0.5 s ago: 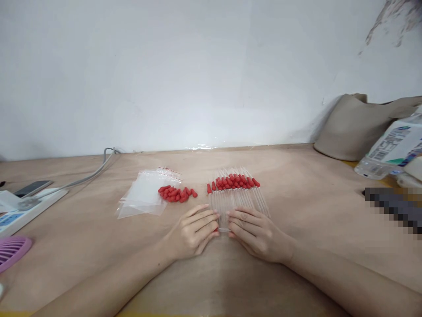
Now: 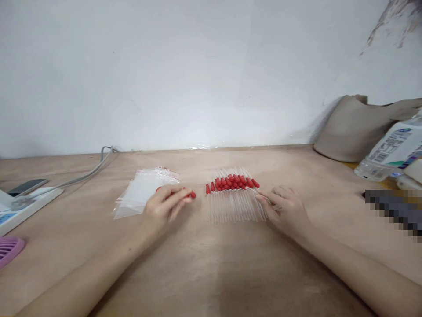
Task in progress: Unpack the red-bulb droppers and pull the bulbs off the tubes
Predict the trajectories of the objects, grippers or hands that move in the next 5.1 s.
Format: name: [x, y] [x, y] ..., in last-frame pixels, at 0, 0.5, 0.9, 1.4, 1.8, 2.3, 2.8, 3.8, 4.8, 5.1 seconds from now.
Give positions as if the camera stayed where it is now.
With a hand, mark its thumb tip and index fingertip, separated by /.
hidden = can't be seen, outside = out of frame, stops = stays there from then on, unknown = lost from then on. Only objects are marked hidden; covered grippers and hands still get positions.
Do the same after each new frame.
red rubber bulb: [189, 210] [172, 195] [162, 186] [162, 186] [162, 186] [162, 186] [162, 186] [162, 186] hidden hidden
clear dropper tube: [262, 197] [261, 199] [259, 205] hidden hidden hidden hidden hidden hidden hidden
red rubber bulb: [208, 188] [208, 188] [208, 188] [208, 188] [209, 190] [197, 209] [210, 220] [210, 232] [168, 193] [161, 186]
clear dropper tube: [208, 177] [208, 177] [208, 177] [208, 177] [211, 189] [216, 207] [225, 220] [223, 232] [206, 197] [204, 209]
left hand: [185, 198]/[189, 192] [156, 175]/[153, 174] [162, 179]/[160, 182] [194, 186]/[192, 187] [207, 183]/[203, 189] [196, 209]/[201, 203] [213, 225]/[218, 214] [212, 234]/[217, 229] [166, 175]/[158, 175] [169, 180]/[162, 181]
right hand: [261, 201]/[256, 196] [259, 200]/[253, 195] [251, 206]/[248, 200] [255, 201]/[252, 195] [259, 195]/[255, 192] [244, 212]/[242, 192] [226, 221]/[220, 218] [227, 234]/[223, 232] [205, 205]/[204, 206] [197, 218]/[202, 215]

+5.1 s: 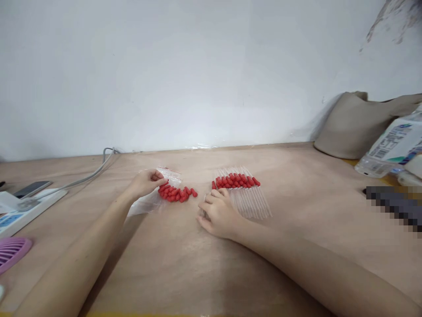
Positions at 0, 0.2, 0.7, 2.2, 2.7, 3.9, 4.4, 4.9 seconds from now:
red rubber bulb: [214, 185] [214, 185] [214, 185] hidden [204, 207] [213, 222] [201, 217] [183, 202]
clear dropper tube: hidden hidden hidden hidden [221, 206] [225, 222] [240, 211] [233, 197]
left hand: [170, 180]/[163, 181] [170, 178]/[163, 184] [174, 172]/[172, 173] unknown
right hand: [199, 217]/[204, 213] [194, 226]/[203, 213] [200, 221]/[206, 210] [231, 214]/[227, 207] [228, 214]/[223, 200] [226, 222]/[224, 224] [241, 211]/[236, 210] [237, 200]/[232, 200]

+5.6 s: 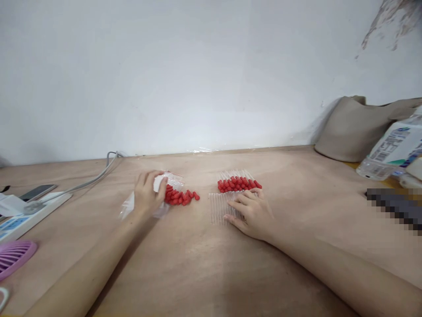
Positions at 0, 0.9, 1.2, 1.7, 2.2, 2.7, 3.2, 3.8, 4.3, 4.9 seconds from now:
red rubber bulb: [220, 187] [220, 187] [219, 185] [212, 177] [215, 214] [218, 217] [219, 224] [217, 228] [190, 197] [192, 187]
clear dropper tube: hidden hidden hidden [223, 166] [234, 215] [230, 218] [230, 224] [231, 228] [238, 206] [220, 201]
left hand: [168, 181]/[167, 176] [219, 210]/[220, 193] [226, 186]/[218, 184] [210, 182]/[209, 185] [207, 217]/[211, 212] [219, 222]/[224, 216] [218, 228]/[225, 222] [219, 233]/[222, 226] [190, 200]/[194, 196] [195, 187]/[194, 188]
right hand: [227, 215]/[229, 206] [237, 211]/[233, 207] [244, 208]/[236, 207] [244, 207]/[237, 200] [232, 216]/[228, 209] [227, 221]/[222, 212] [229, 226]/[226, 224] [234, 231]/[228, 226] [244, 212]/[237, 206] [225, 202]/[224, 206]

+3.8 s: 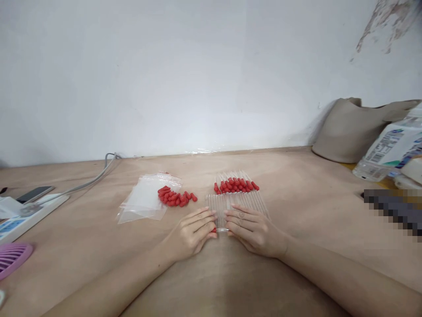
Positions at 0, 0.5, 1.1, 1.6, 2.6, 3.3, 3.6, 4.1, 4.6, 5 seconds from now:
red rubber bulb: [214, 230] [187, 199] [189, 189] [194, 193] hidden hidden hidden hidden hidden hidden
clear dropper tube: [228, 230] [235, 207] [217, 203] [212, 209] hidden hidden hidden hidden hidden hidden
red rubber bulb: [217, 188] [217, 188] [217, 188] [217, 188] [217, 188] [217, 188] [216, 188] [210, 180] [211, 217] [215, 220]
clear dropper tube: hidden hidden hidden hidden hidden hidden hidden [214, 170] [230, 217] [227, 219]
left hand: [216, 235]/[219, 228] [187, 202]/[191, 198] [193, 189]/[191, 190] [198, 198]/[192, 194] [197, 197]/[195, 196] [196, 198]/[200, 189] [216, 191]/[210, 189] [208, 184]/[207, 188] [205, 220]/[209, 215] [217, 223]/[221, 217]
right hand: [230, 233]/[225, 228] [241, 214]/[234, 208] [222, 203]/[221, 208] [210, 220]/[219, 215] [209, 226]/[218, 216] [213, 218]/[221, 213] [230, 215]/[232, 218] [237, 209]/[233, 203] [228, 219]/[224, 212] [224, 223]/[219, 215]

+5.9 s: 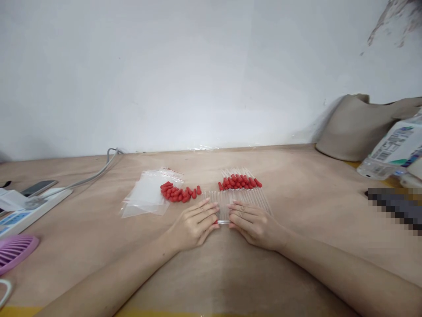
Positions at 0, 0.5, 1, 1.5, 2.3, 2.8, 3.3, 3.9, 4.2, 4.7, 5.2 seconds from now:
red rubber bulb: [215, 223] [202, 199] [192, 182] [193, 187] hidden hidden hidden hidden hidden hidden hidden
clear dropper tube: [229, 223] [236, 197] [212, 202] [208, 207] hidden hidden hidden hidden hidden hidden hidden
red rubber bulb: [221, 186] [221, 186] [221, 186] [221, 186] [221, 186] [222, 185] [205, 176] [210, 213] [214, 216] [215, 221] [212, 224]
clear dropper tube: hidden hidden hidden hidden hidden hidden [213, 159] [224, 214] [224, 216] [224, 220] [225, 224]
left hand: [217, 226]/[221, 221] [191, 188]/[200, 180] [193, 182]/[194, 183] [199, 192]/[197, 191] [203, 184]/[200, 185] [222, 181]/[217, 185] [206, 174]/[205, 178] [208, 217]/[210, 213] [216, 219]/[221, 212] [215, 222]/[221, 218] [213, 227]/[217, 223]
right hand: [233, 225]/[228, 224] [243, 203]/[235, 197] [213, 203]/[212, 205] [201, 217]/[208, 211] [216, 226]/[222, 223] [224, 221]/[225, 223] [238, 209]/[234, 195] [224, 216]/[220, 211] [224, 217]/[220, 214] [225, 223]/[223, 223] [230, 225]/[225, 224]

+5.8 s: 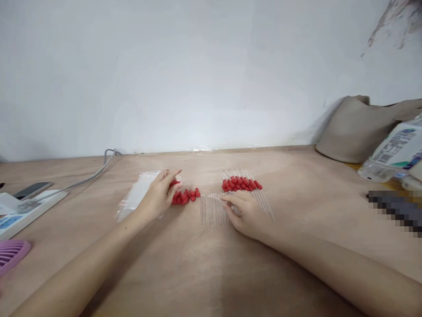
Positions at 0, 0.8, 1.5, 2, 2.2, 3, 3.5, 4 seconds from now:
clear dropper tube: [219, 199] [208, 208] [206, 210] hidden hidden hidden hidden hidden
red-bulb dropper: hidden hidden hidden [234, 179] [233, 179] [222, 212] [219, 222] [218, 228]
left hand: [179, 182]/[182, 171] [190, 185]/[188, 193] [195, 194]/[193, 194] [203, 201]/[203, 190] [210, 201]/[210, 195] [204, 220]/[212, 205] [212, 226]/[215, 219] [214, 230]/[215, 227]
right hand: [228, 205]/[219, 201] [199, 225]/[203, 213] [197, 236]/[201, 211] [233, 179]/[233, 174] [231, 184]/[231, 179] [241, 217]/[229, 213] [223, 231]/[218, 214] [223, 229]/[220, 225]

